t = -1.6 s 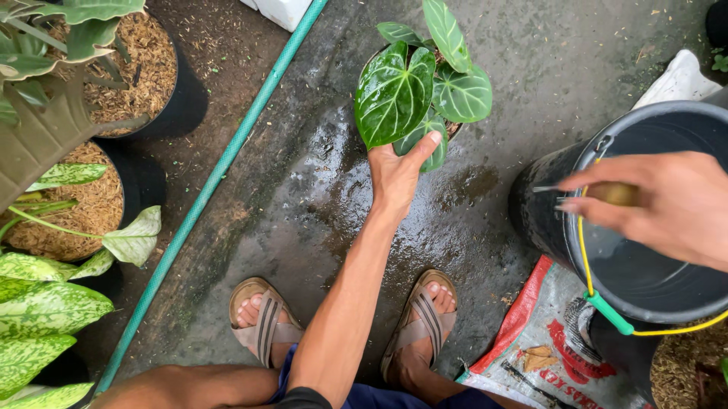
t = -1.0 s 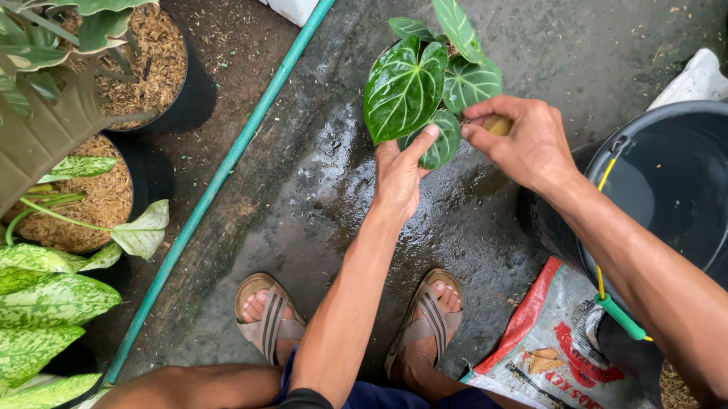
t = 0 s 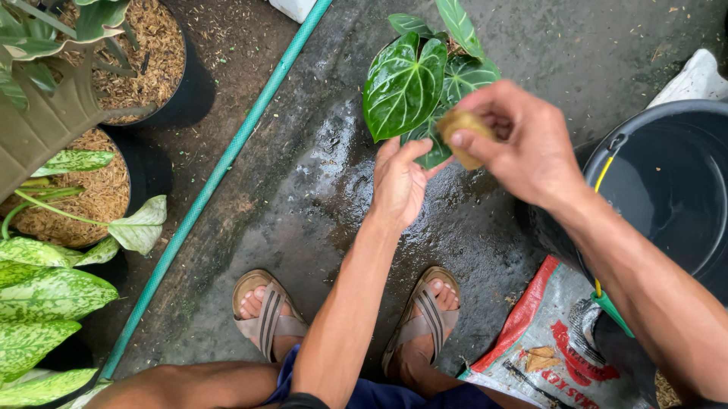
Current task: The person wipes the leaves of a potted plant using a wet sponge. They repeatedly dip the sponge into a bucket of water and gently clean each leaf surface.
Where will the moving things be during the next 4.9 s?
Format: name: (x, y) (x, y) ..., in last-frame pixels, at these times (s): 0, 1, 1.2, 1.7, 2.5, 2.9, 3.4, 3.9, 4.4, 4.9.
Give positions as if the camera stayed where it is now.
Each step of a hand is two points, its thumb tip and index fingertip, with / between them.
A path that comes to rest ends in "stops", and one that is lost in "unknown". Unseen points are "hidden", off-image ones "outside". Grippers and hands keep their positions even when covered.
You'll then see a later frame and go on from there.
yellow sponge: (465, 137) (484, 103) (439, 148) (428, 163) (467, 117) (454, 121) (458, 115) (461, 108) (415, 140) (422, 157)
left hand: (425, 144)/(421, 114) (422, 152)/(426, 121) (408, 131)/(430, 113) (388, 129)/(429, 109) (417, 133)/(426, 117) (414, 134)/(423, 117) (405, 125)/(430, 113) (413, 132)/(429, 119) (390, 126)/(426, 107) (378, 127)/(425, 112)
right hand: (458, 139)/(463, 111) (486, 108)/(487, 106) (451, 172)/(441, 165) (444, 176)/(427, 162) (482, 130)/(469, 121) (476, 119)/(470, 116) (451, 137)/(434, 113) (468, 117)/(464, 110) (436, 148)/(425, 137) (440, 160)/(425, 152)

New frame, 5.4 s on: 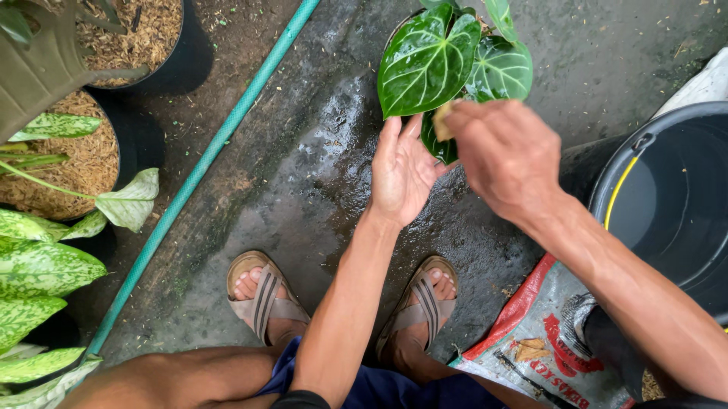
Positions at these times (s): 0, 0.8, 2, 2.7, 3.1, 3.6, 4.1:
yellow sponge: (445, 120) (448, 139) (467, 125) (468, 146) (477, 144) (443, 191) (482, 199)
left hand: (389, 114)/(439, 98) (391, 114)/(431, 94) (446, 144)/(451, 111) (442, 167)/(472, 115) (480, 178)/(477, 116) (487, 181)/(479, 114) (418, 161)/(422, 146)
right hand: (462, 136)/(451, 125) (465, 156)/(452, 147) (472, 128)/(466, 106) (475, 129)/(465, 110) (477, 151)/(470, 129) (450, 173)/(438, 159) (494, 193)/(487, 178)

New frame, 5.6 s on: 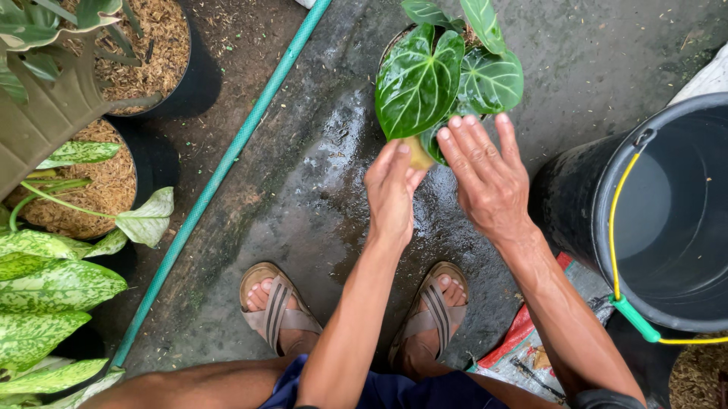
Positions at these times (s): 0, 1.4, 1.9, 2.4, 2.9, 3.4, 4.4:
yellow sponge: (416, 152) (427, 123) (408, 152) (398, 204) (410, 207) (391, 192) (369, 145)
potted plant with heart-shaped veined leaves: (438, 74) (438, 74) (438, 74) (438, 74) (438, 74) (440, 81) (453, 86)
left hand: (405, 148)/(416, 132) (407, 108)/(405, 105) (395, 149)/(403, 134) (404, 151)/(404, 155) (425, 153)/(420, 166) (390, 137)/(382, 139) (390, 95)/(398, 100)
right hand: (459, 156)/(444, 129) (451, 152)/(433, 124) (448, 145)/(431, 114) (469, 154)/(492, 127) (475, 143)/(476, 136) (514, 98)/(515, 92) (502, 115)/(484, 124)

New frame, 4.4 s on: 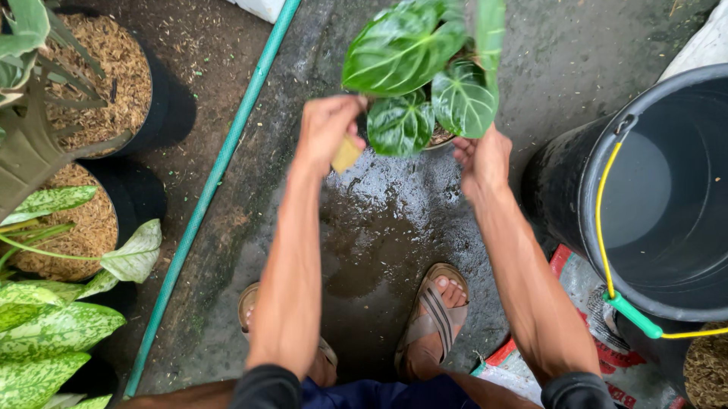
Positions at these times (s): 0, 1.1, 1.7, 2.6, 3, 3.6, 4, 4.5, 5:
yellow sponge: (346, 155) (427, 186) (458, 167) (444, 183) (439, 166) (457, 152) (459, 151) (501, 266) (647, 197)
potted plant with heart-shaped veined leaves: (424, 85) (419, 75) (443, 64) (443, 86) stops
left hand: (361, 102)/(370, 105) (330, 101)/(342, 90) (396, 110)/(395, 109) (406, 103)/(389, 91) (393, 119)/(393, 110) (410, 105)/(401, 91) (413, 118)/(416, 115) (418, 120)/(415, 115) (430, 112)/(426, 101)
right hand: (480, 108)/(463, 119) (445, 182)/(440, 166) (475, 161)/(485, 117) (441, 139)/(458, 122) (436, 126)/(445, 117) (441, 105)/(446, 87) (443, 105)/(448, 87) (481, 278)/(460, 240) (655, 210)/(655, 179)

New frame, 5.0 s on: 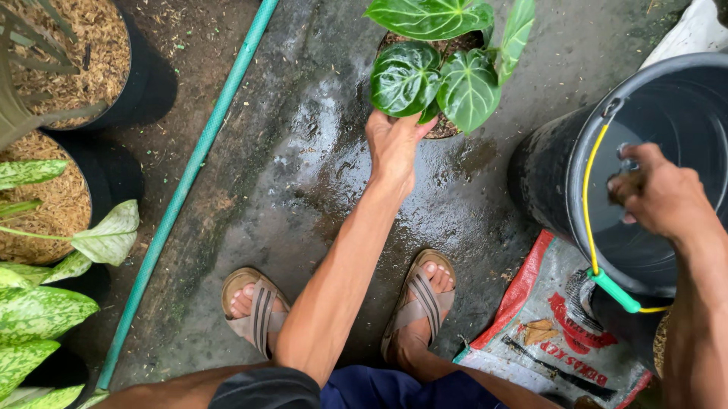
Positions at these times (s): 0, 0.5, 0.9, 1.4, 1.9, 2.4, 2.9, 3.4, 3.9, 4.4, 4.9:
yellow sponge: (623, 185) (726, 178) outside (433, 146) (415, 112) hidden hidden hidden (410, 103) (403, 117) (405, 129)
left hand: (423, 93)/(419, 82) (424, 103)/(416, 87) (422, 104)/(416, 82) (405, 82)/(415, 80) (389, 65)/(412, 66) (408, 75)/(420, 69) (416, 96)/(426, 74) (419, 104)/(425, 70) (384, 82)/(414, 77) (370, 80)/(407, 72) (404, 91)/(409, 75)
right hand: (630, 197)/(631, 168) (722, 178)/(721, 146) (715, 165)/(718, 151) (432, 151)/(424, 136) (432, 124)/(417, 103) (448, 120)/(425, 95) (439, 100)/(429, 79) (432, 92)/(426, 82) (432, 108)/(424, 100) (430, 128)/(407, 110) (441, 130)/(421, 113)

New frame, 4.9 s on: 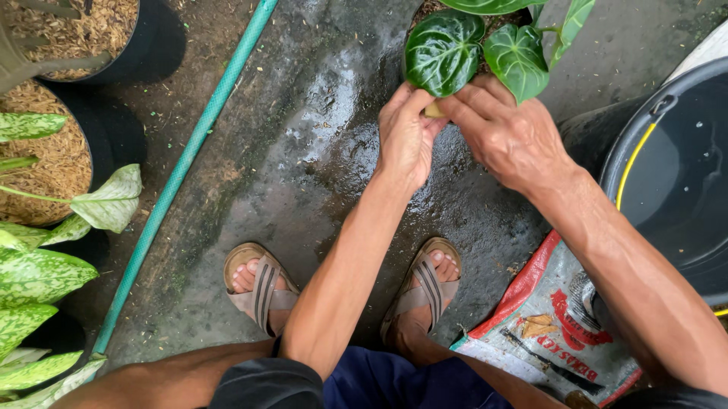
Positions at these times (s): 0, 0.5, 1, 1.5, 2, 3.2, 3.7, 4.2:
yellow sponge: (435, 109) (442, 106) (450, 104) (459, 101) (441, 109) (652, 206) hidden hidden
left hand: (439, 66)/(447, 49) (458, 81)/(449, 34) (456, 61)/(443, 30) (431, 72)/(445, 53) (432, 70)/(447, 51) (443, 93)/(455, 84) (450, 70)/(466, 65) (441, 94)/(448, 87)
right hand: (473, 114)/(455, 94) (480, 105)/(467, 79) (498, 97)/(482, 67) (484, 114)/(472, 79) (472, 116)/(464, 97) (660, 197)/(642, 183) (486, 133)/(486, 115) (513, 116)/(517, 94)

